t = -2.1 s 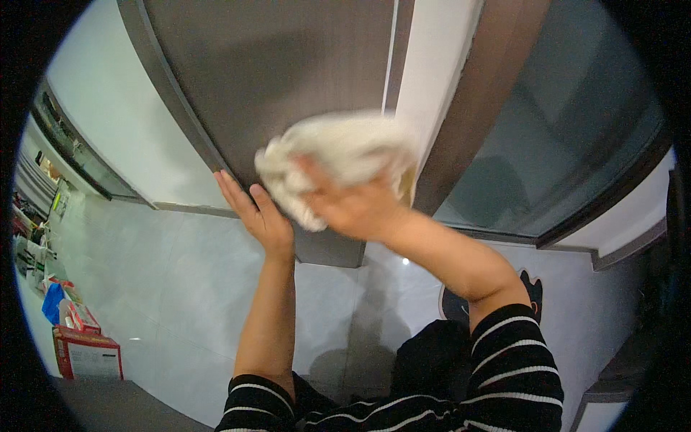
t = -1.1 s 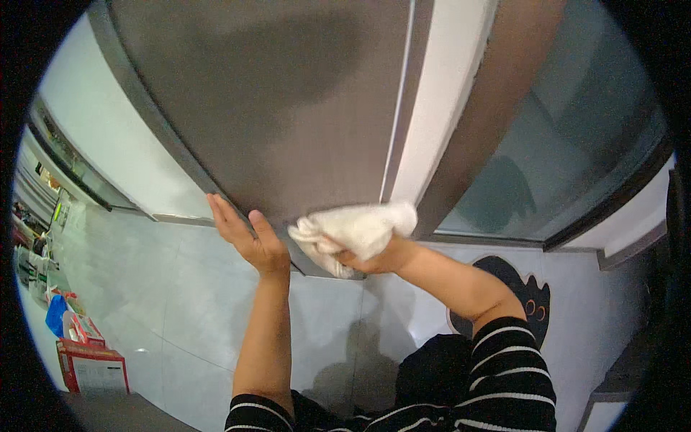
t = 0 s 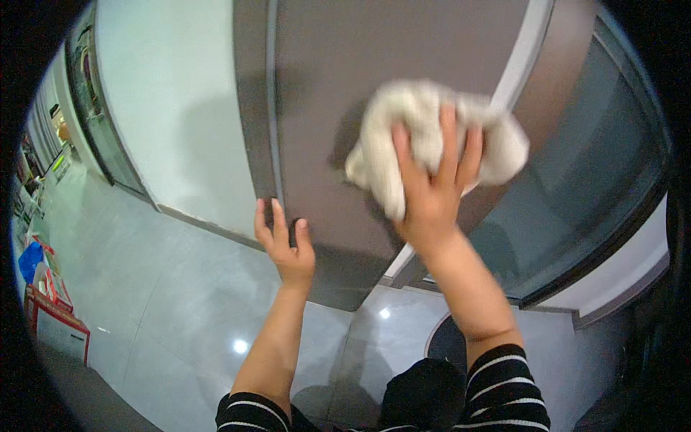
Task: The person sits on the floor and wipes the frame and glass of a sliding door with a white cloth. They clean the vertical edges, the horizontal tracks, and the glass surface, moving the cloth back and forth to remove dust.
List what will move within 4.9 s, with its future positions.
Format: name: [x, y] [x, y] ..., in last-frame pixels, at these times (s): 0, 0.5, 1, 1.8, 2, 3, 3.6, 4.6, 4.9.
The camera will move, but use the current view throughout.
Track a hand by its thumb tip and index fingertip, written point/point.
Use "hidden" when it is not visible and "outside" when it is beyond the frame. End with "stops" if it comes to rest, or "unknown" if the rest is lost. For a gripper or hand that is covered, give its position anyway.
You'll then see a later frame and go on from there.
white cloth: [432, 135] [365, 284] [402, 192] [479, 29] [385, 160] [458, 137] [537, 166] [419, 271] [537, 117]
right hand: [387, 170]/[391, 134] [363, 291]/[348, 282] [380, 227]/[367, 207] [436, 72]/[417, 33] [365, 204]/[344, 180] [435, 165]/[431, 133] [513, 183]/[538, 163] [435, 255]/[429, 251] [525, 127]/[550, 116]

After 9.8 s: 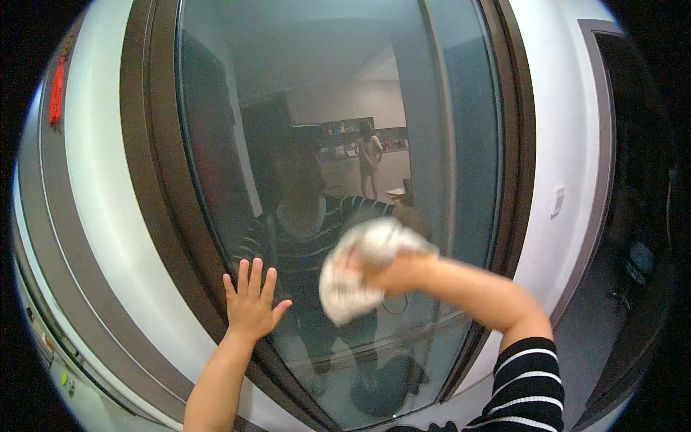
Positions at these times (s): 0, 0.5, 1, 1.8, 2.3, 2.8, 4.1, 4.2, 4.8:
white cloth: [369, 261] [373, 239] [373, 93] [443, 62] [382, 328] [359, 97] [343, 215] [341, 174] [317, 307]
left hand: [287, 301]/[271, 267] [287, 298]/[274, 265] [293, 298]/[281, 264] [301, 302]/[288, 267] [298, 316]/[275, 278] [309, 320]/[279, 279] [297, 310]/[273, 275] [299, 311]/[275, 276] [294, 335]/[261, 299]
right hand: [366, 271]/[339, 251] [374, 261]/[358, 236] [354, 110]/[359, 75] [409, 49]/[432, 32] [386, 341]/[358, 335] [335, 119]/[360, 70] [351, 246]/[340, 202] [343, 208]/[340, 156] [306, 329]/[287, 313]

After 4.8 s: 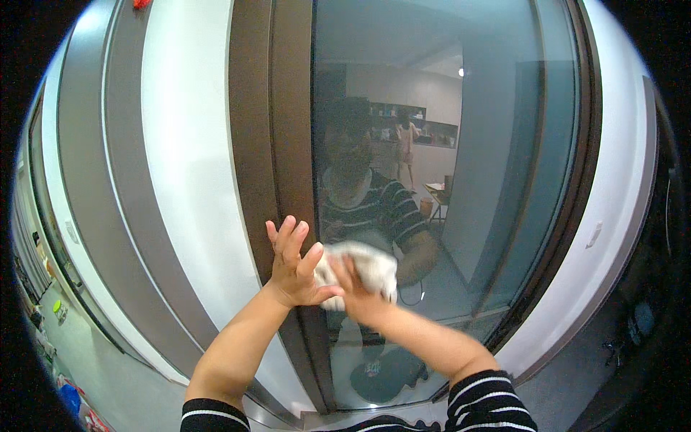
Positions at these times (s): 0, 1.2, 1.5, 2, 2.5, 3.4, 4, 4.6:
white cloth: [358, 272] [549, 39] outside [567, 70] [452, 21] outside [573, 21] [559, 173]
left hand: [342, 294]/[321, 245] [349, 272]/[340, 226] [342, 272]/[332, 225] [344, 263]/[333, 221] [410, 204]/[403, 153] [424, 186]/[412, 129] [412, 179]/[403, 123] [503, 223]/[506, 178]
right hand: [341, 294]/[327, 272] [527, 13]/[545, 37] outside [558, 55]/[571, 61] [441, 45]/[452, 11] outside [557, 8]/[563, 9] [539, 179]/[566, 165]

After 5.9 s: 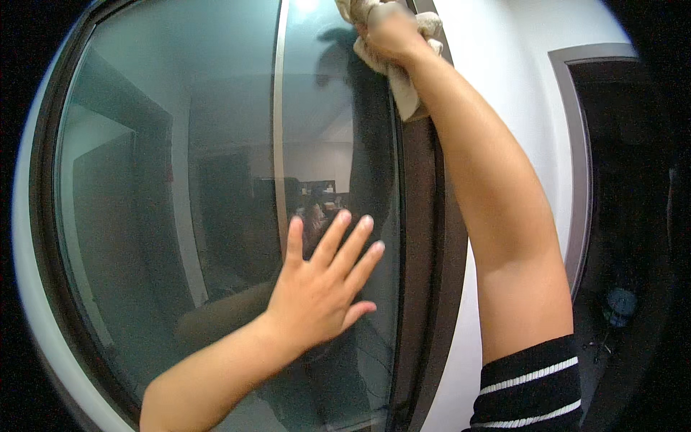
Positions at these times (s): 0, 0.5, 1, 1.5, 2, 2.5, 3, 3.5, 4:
white cloth: [391, 38] outside [390, 89] [395, 407] [396, 144] [386, 255] [400, 292] [409, 303] [396, 423]
left hand: [375, 310]/[379, 249] [356, 234]/[351, 167] [325, 295]/[322, 237] [347, 346]/[355, 310] [348, 341]/[356, 308] unknown
right hand: [371, 29]/[380, 7] outside [378, 114]/[389, 95] [396, 407]/[389, 399] [406, 170]/[400, 147] [377, 260]/[374, 237] [398, 283]/[393, 261] [410, 301]/[416, 285] [386, 403]/[391, 372]

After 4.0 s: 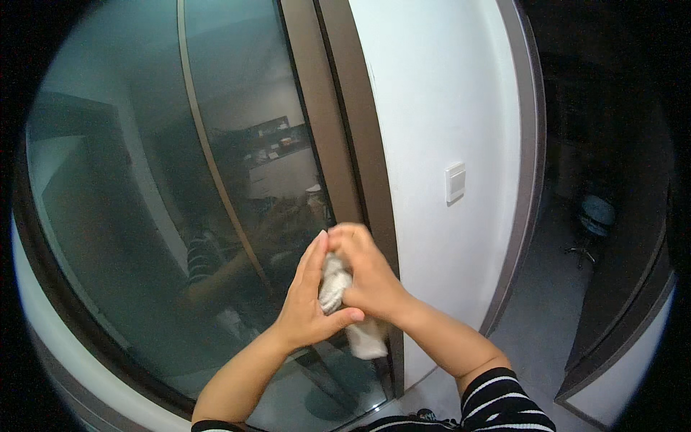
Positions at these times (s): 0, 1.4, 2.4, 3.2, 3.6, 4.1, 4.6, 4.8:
white cloth: [343, 294] [308, 39] [335, 130] outside outside [366, 145] [385, 217] [369, 176]
left hand: [362, 315]/[323, 234] [305, 53]/[317, 14] [340, 141]/[350, 119] outside outside [370, 163]/[382, 152] [389, 263]/[397, 227] [375, 251]/[371, 189]
right hand: [337, 280]/[330, 248] [365, 230]/[370, 201] [354, 246]/[361, 215] [350, 258]/[348, 224] [349, 262]/[344, 228] [377, 260]/[384, 241] [378, 279]/[395, 224] [373, 190]/[391, 157]

